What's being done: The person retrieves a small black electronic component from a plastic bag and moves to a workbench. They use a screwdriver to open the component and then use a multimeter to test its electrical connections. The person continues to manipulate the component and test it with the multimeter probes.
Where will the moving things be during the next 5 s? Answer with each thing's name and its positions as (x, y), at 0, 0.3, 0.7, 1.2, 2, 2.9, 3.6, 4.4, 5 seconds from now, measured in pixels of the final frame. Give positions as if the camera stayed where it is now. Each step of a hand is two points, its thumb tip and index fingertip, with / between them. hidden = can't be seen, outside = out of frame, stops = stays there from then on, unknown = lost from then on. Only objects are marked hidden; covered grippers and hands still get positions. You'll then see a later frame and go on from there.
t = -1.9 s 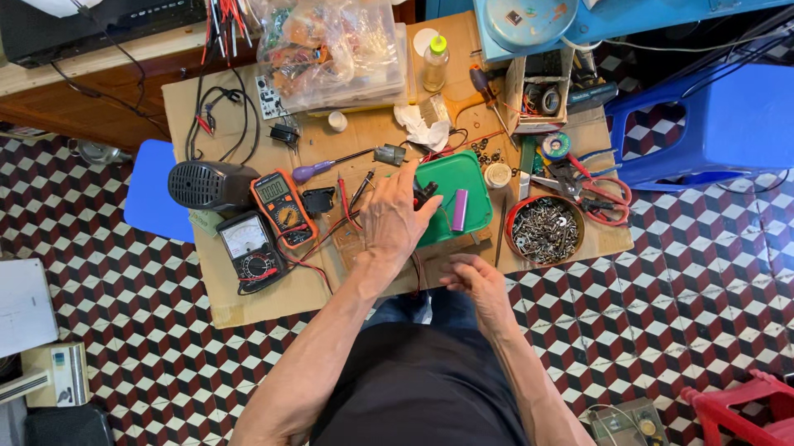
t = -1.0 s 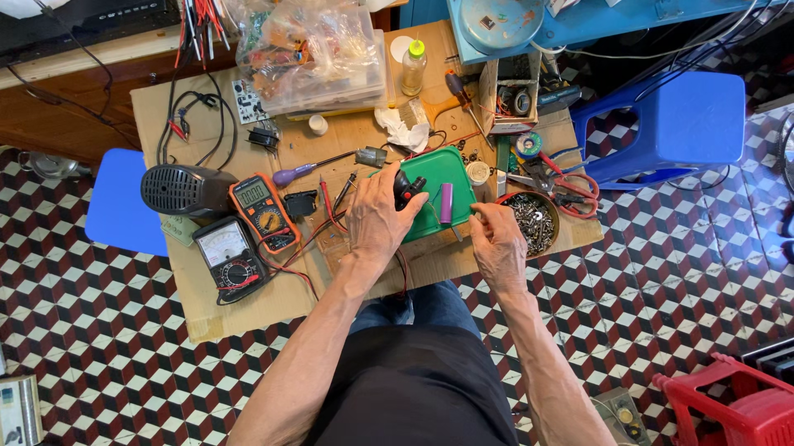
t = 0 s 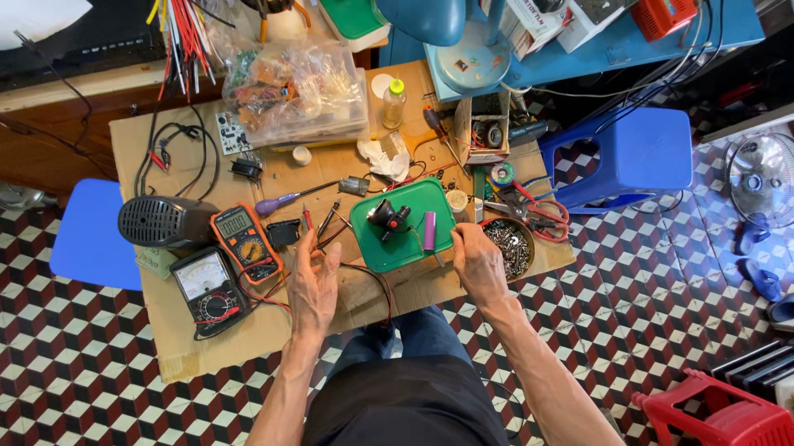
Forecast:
red multimeter probe: (308, 222) (308, 222) (308, 222) (308, 222) (308, 222) (337, 333) (452, 277) (428, 269) (417, 251)
black multimeter probe: (328, 221) (328, 221) (328, 221) (328, 221) (328, 221) (345, 309) (494, 253) (448, 192) (440, 199)
left hand: (336, 249)/(311, 232) (324, 251)/(310, 237) (322, 279)/(331, 278) (391, 296)/(396, 292) (387, 288)/(371, 295) (380, 386)/(376, 361) (489, 290)/(493, 272) (437, 270)/(430, 260) (427, 261)/(418, 249)
right hand: (454, 235)/(457, 229) (459, 234)/(463, 229) (536, 230)/(540, 230) (519, 182)/(519, 177) (481, 273)/(473, 268) (382, 344)/(381, 355) (518, 294)/(498, 292) (447, 208)/(434, 194) (432, 215)/(436, 212)

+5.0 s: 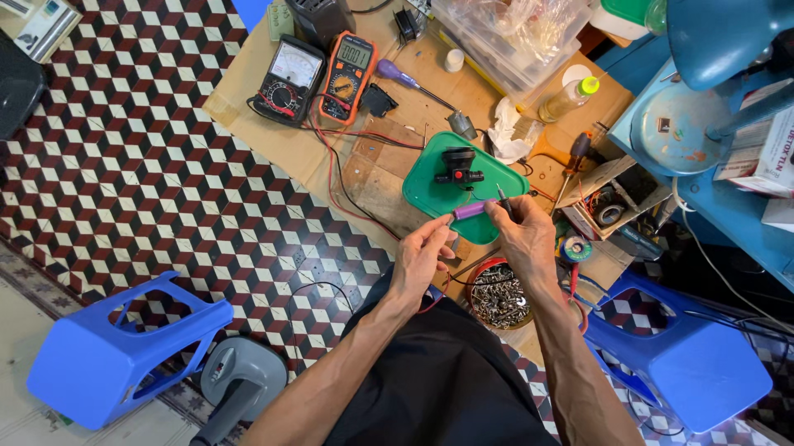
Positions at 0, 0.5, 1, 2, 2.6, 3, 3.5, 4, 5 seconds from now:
black multimeter probe: (509, 208) (499, 208) (495, 210) (494, 218) stops
right hand: (490, 205)/(496, 207) (487, 209)/(492, 213) (490, 213)/(490, 219) (504, 228)/(494, 213) stops

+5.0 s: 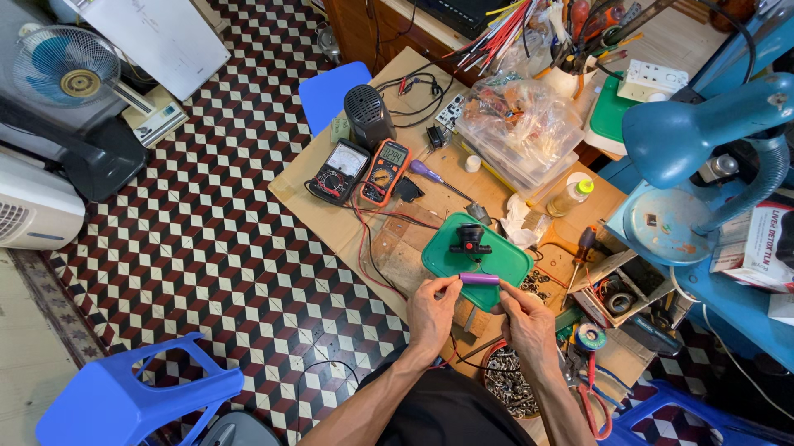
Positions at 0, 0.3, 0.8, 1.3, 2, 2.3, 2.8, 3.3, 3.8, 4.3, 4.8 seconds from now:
red multimeter probe: hidden hidden hidden hidden hidden hidden hidden (455, 327) (478, 333) (501, 331) (505, 284)
black multimeter probe: (502, 294) (502, 294) (502, 294) (502, 293) (502, 295) (502, 293) (503, 296) (502, 309) (491, 327) (515, 325) (509, 297)
left hand: (459, 283)/(457, 280) (460, 282)/(456, 280) (460, 282)/(456, 280) (460, 282)/(456, 280) (459, 283)/(456, 282) (459, 283)/(455, 282) (459, 284)/(455, 282) (458, 287)/(461, 286) (437, 270)/(443, 273) (446, 279)/(450, 289) (456, 255)/(473, 204)
right hand: (505, 295)/(500, 283) (505, 296)/(500, 282) (504, 295)/(499, 282) (505, 295)/(499, 283) (505, 296)/(499, 282) (505, 296)/(498, 283) (504, 295)/(498, 282) (494, 307)/(489, 307) (477, 328)/(470, 330) (504, 322)/(492, 324) (490, 278)/(492, 278)

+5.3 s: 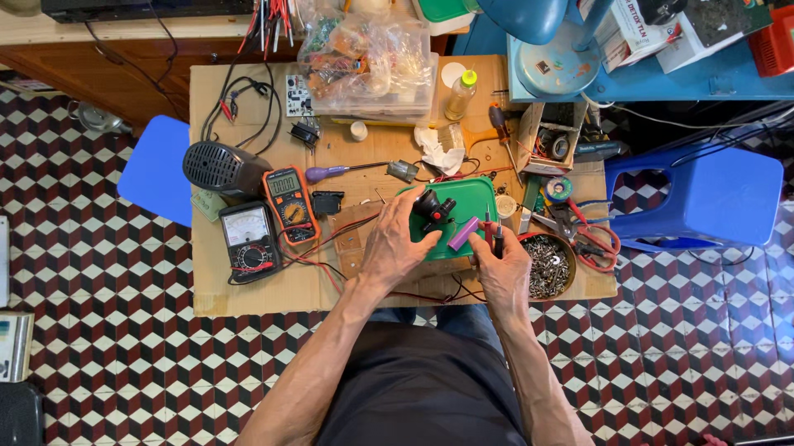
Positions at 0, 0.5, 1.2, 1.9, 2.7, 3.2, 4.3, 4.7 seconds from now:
red multimeter probe: (488, 234) (486, 224) (470, 213) (459, 209) (465, 202) (473, 207) (491, 207) (491, 208)
black multimeter probe: (499, 243) (495, 233) (481, 225) (472, 218) (478, 205) (484, 202) (506, 208) (504, 208)
left hand: (435, 235)/(419, 186) (435, 225)/(423, 184) (420, 203)/(413, 191) (419, 237)/(422, 234) (449, 229)/(445, 224) (449, 226)/(445, 223) (450, 221)/(456, 226) (447, 221)/(455, 222)
right hand: (472, 235)/(477, 225) (472, 225)/(477, 219) (462, 218)/(464, 205) (453, 217)/(453, 211) (456, 210)/(457, 219) (461, 208)/(461, 215) (481, 216)/(472, 217) (482, 211)/(473, 220)

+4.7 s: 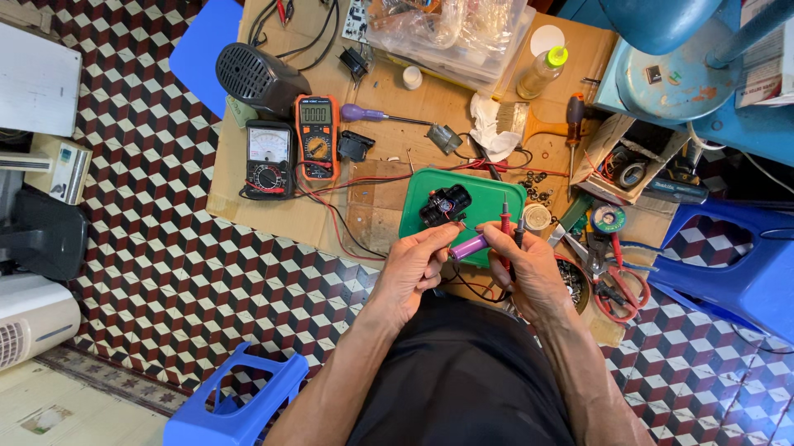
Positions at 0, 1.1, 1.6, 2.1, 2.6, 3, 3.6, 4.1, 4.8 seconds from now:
purple cylindrical battery: (469, 247) (466, 248) (466, 249) (468, 251) (473, 241) (468, 229) stops
red multimeter probe: (505, 229) (496, 228) (495, 233) (494, 233) (500, 227) (498, 260) (484, 247) stops
black multimeter probe: (519, 235) (511, 234) (509, 238) (508, 237) (513, 239) (503, 264) stops
right hand: (493, 230)/(481, 233) (487, 229)/(477, 229) (485, 231)/(480, 238) (482, 231)/(482, 241) (490, 231)/(486, 225) (488, 262)/(488, 250) (480, 255)/(481, 245) stops

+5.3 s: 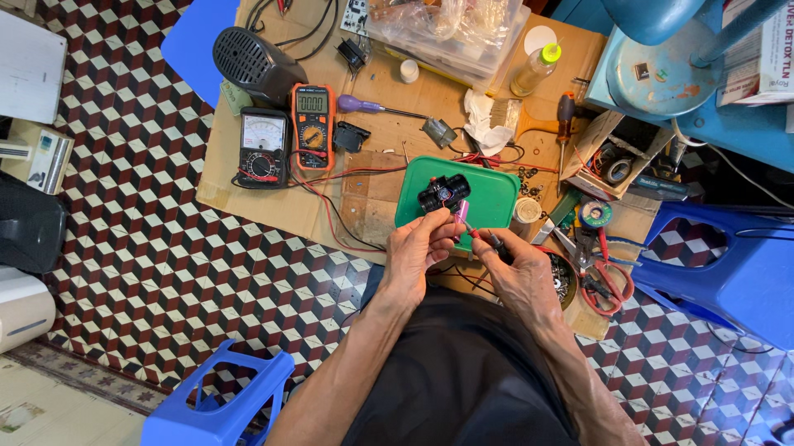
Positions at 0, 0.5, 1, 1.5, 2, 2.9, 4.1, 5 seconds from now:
red multimeter probe: (479, 237) (477, 233) (478, 233) (476, 233) (471, 276) (462, 276) (459, 262) (460, 262)
black multimeter probe: (498, 247) (499, 244) (499, 244) (499, 244) (483, 252) (474, 250) (491, 222) (481, 218)
left hand: (439, 210)/(450, 220) (445, 212)/(451, 224) (443, 212)/(450, 222) (443, 211)/(451, 222) (444, 212)/(452, 217) (451, 222)/(452, 220) stops
right hand: (476, 245)/(476, 234) (477, 242)/(476, 232) (478, 243)/(477, 229) (478, 241)/(474, 228) (467, 251)/(463, 246) (454, 246)/(456, 251) (472, 224)/(459, 205) (467, 224)/(459, 207)

